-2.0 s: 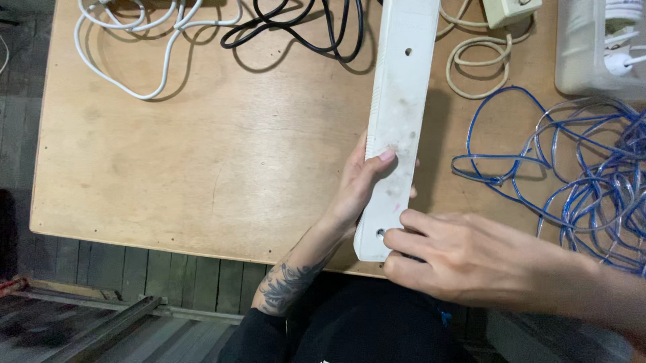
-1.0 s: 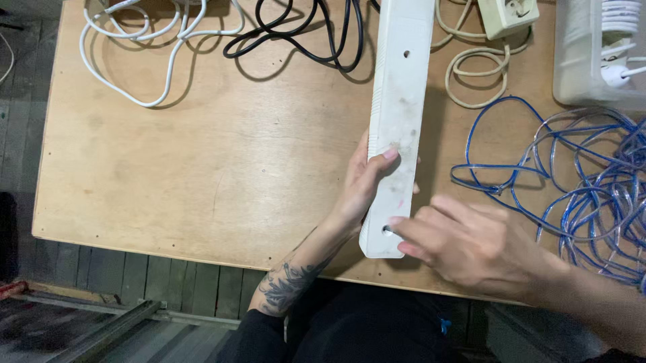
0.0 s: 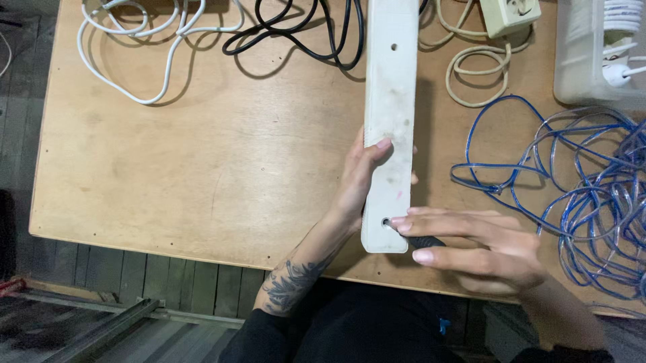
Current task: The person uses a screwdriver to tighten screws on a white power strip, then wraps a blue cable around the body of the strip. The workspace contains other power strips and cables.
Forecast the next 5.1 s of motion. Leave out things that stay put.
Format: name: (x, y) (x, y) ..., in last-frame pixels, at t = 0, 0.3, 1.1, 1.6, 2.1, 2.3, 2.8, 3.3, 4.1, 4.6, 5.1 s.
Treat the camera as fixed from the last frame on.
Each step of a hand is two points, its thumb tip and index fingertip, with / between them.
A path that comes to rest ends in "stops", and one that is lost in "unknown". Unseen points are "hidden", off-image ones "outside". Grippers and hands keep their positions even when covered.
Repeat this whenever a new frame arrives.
white power strip with stained back: (390, 103) (381, 100) (406, 103) (402, 105) (396, 105) (399, 106) (388, 103) (367, 113) (370, 124) stops
small black screwdriver: (417, 239) (407, 227) (405, 240) (414, 244) (422, 248) (418, 249) (408, 239) (399, 217) (386, 206) (378, 202) (370, 198)
left hand: (389, 141)/(396, 123) (384, 138)/(391, 121) (401, 147)/(409, 120) (400, 148)/(404, 126) (395, 147)/(401, 124) (396, 149)/(402, 126) (389, 143)/(396, 124) (368, 139)/(374, 130) (370, 153)/(351, 123) (368, 208)/(378, 200) (374, 208)/(368, 198)
right hand: (439, 257)/(424, 247) (418, 237)/(423, 228) (423, 284)/(430, 268) (412, 272)/(411, 258) (423, 256)/(428, 236) (428, 257)/(437, 242) (404, 247)/(422, 234) (394, 233)/(416, 222) (381, 213)/(395, 207) (377, 218)/(372, 208) (381, 213)/(378, 201)

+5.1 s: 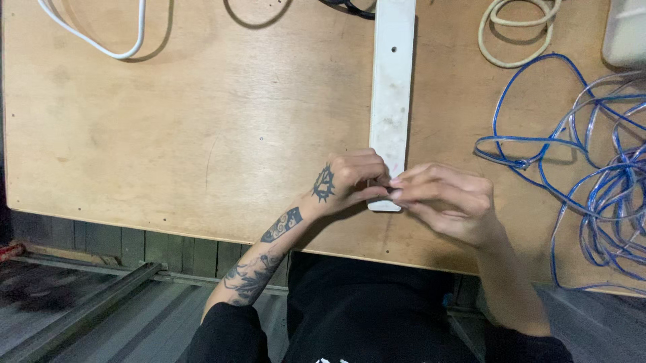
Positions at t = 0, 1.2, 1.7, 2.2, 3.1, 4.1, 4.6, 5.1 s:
small black screwdriver: (390, 189) (399, 184) (403, 184) (403, 187) (406, 186) (401, 187) (409, 187) (411, 190)
left hand: (391, 194)/(385, 181) (397, 202)/(400, 180) (393, 203)/(396, 176) (396, 200)/(390, 179) (399, 193)/(385, 178) (397, 193)/(389, 181) (401, 193)/(390, 181) (400, 195)/(394, 182)
right hand: (400, 205)/(399, 194) (401, 197)/(397, 183) (407, 199)/(408, 186) (398, 199)/(401, 184) (398, 196)/(398, 171) (399, 198)/(401, 184) (401, 193)/(411, 181) (396, 199)/(413, 182)

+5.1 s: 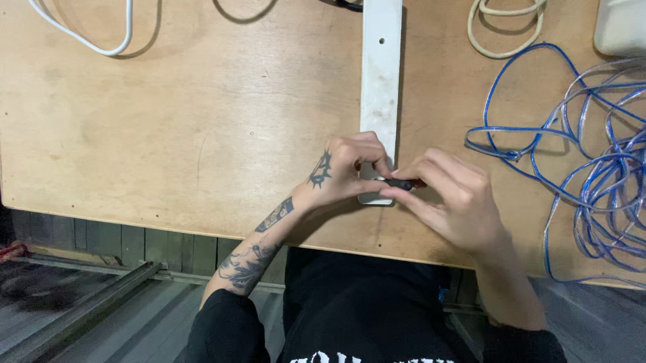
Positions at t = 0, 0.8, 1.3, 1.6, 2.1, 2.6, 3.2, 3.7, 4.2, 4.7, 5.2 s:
white power strip with stained back: (380, 91) (380, 91) (380, 91) (371, 94) (373, 93) (396, 94) (379, 124) (389, 120) (402, 149) (393, 149) (394, 144)
small black screwdriver: (397, 184) (390, 166) (448, 165) (428, 164) (426, 153) stops
left hand: (392, 188)/(386, 176) (385, 176)/(384, 163) (393, 162)/(353, 97) (393, 157)/(351, 92) (371, 141)/(381, 106) (335, 131)/(372, 105) (362, 166)/(343, 131) (381, 172)/(374, 153) (383, 178)/(377, 158) (376, 173)/(360, 158) (369, 131)/(350, 78)
right hand: (387, 193)/(403, 175) (407, 186)/(415, 160) (450, 171)/(456, 165) (423, 186)/(428, 166) (383, 192)/(403, 141) (469, 177)/(428, 155) (422, 209)/(394, 182) (396, 232)/(409, 179) (384, 226)/(398, 188) (383, 207)/(408, 160) (424, 164)/(454, 144)

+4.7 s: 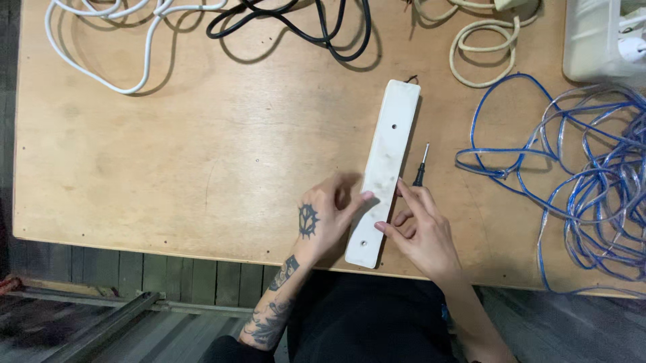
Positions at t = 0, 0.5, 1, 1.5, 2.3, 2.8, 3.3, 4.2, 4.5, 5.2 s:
white power strip with stained back: (384, 171) (384, 167) (383, 176) (380, 196) (383, 178) stops
small black screwdriver: (421, 171) (421, 171) (437, 154) (427, 142) (399, 148) (399, 146) (398, 148) (403, 155) (427, 141) (442, 181)
left hand: (369, 194)/(353, 180) (360, 156)/(341, 110) (391, 220)/(398, 168) (378, 205)/(380, 141) (383, 206)/(381, 144) (383, 208)/(382, 146) (388, 174)/(395, 149) (394, 167)/(386, 159) (396, 179)/(394, 144) (338, 135)/(335, 116)
right hand: (377, 226)/(398, 181) (413, 184)/(438, 164) (446, 177)/(445, 165) (427, 161)/(427, 143) (397, 173)/(394, 151) (397, 174)/(395, 149) (404, 171)/(408, 159) (403, 173)/(398, 153) (431, 153)/(436, 139) (441, 162)/(441, 149)

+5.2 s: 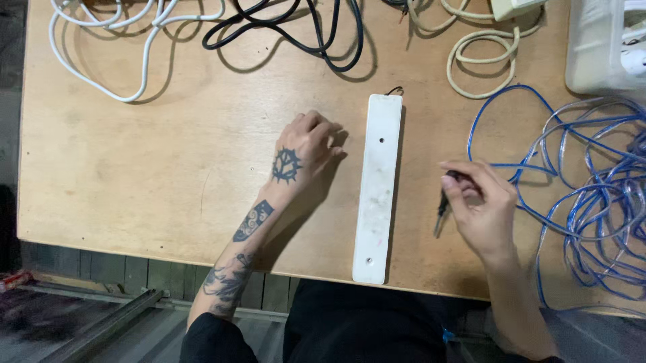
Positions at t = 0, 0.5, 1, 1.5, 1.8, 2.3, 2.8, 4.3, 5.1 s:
white power strip with stained back: (378, 186) (377, 175) (384, 151) stops
small black screwdriver: (444, 202) (411, 223) (421, 193) (417, 220) (409, 224) (397, 231) (392, 236) stops
left hand: (341, 147)/(339, 129) (338, 154)/(337, 152) (375, 235)/(377, 228) (376, 233)/(375, 229) (373, 237)/(370, 231) (369, 241)/(375, 215) (377, 236)/(383, 218) (385, 240)/(387, 230) (384, 235)/(387, 227)
right hand: (445, 178)/(446, 165) (408, 202)/(365, 174) (424, 183)/(433, 156) (428, 213)/(442, 200) (415, 222)/(430, 211) (400, 237)/(414, 226) (392, 244)/(406, 233) (382, 240)/(409, 236) (392, 251)/(390, 234)

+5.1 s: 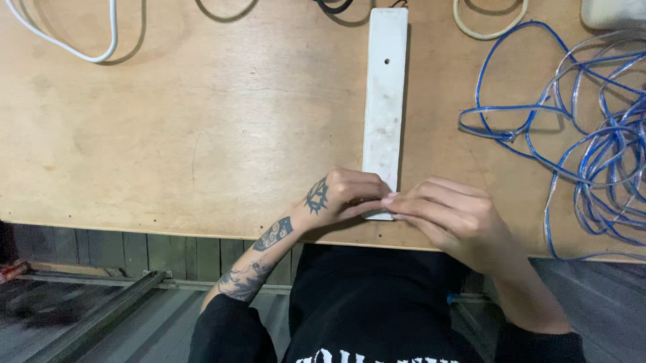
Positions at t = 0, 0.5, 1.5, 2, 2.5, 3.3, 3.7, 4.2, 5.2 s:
white power strip with stained back: (384, 112) (384, 112) (384, 112) (384, 112) (384, 112) (384, 112) (384, 112) (384, 112) (364, 107)
small black screwdriver: (392, 206) (395, 201) (383, 210) (394, 215) (397, 220) (398, 216) (397, 209) (398, 203) (433, 166)
left hand: (386, 206)/(388, 197) (389, 205)/(396, 194) (385, 211)/(395, 203) (383, 214)/(390, 200) (388, 224)/(392, 208) (390, 217)/(394, 201) (393, 212)/(398, 202) (396, 209)/(398, 197) (390, 163)/(407, 113)
right hand: (396, 222)/(394, 204) (399, 227)/(412, 194) (385, 230)/(378, 208) (376, 217)/(406, 212) (392, 238)/(403, 221) (387, 233)/(406, 219) (419, 234)/(399, 215) (399, 233)/(405, 200) (439, 184)/(442, 163)

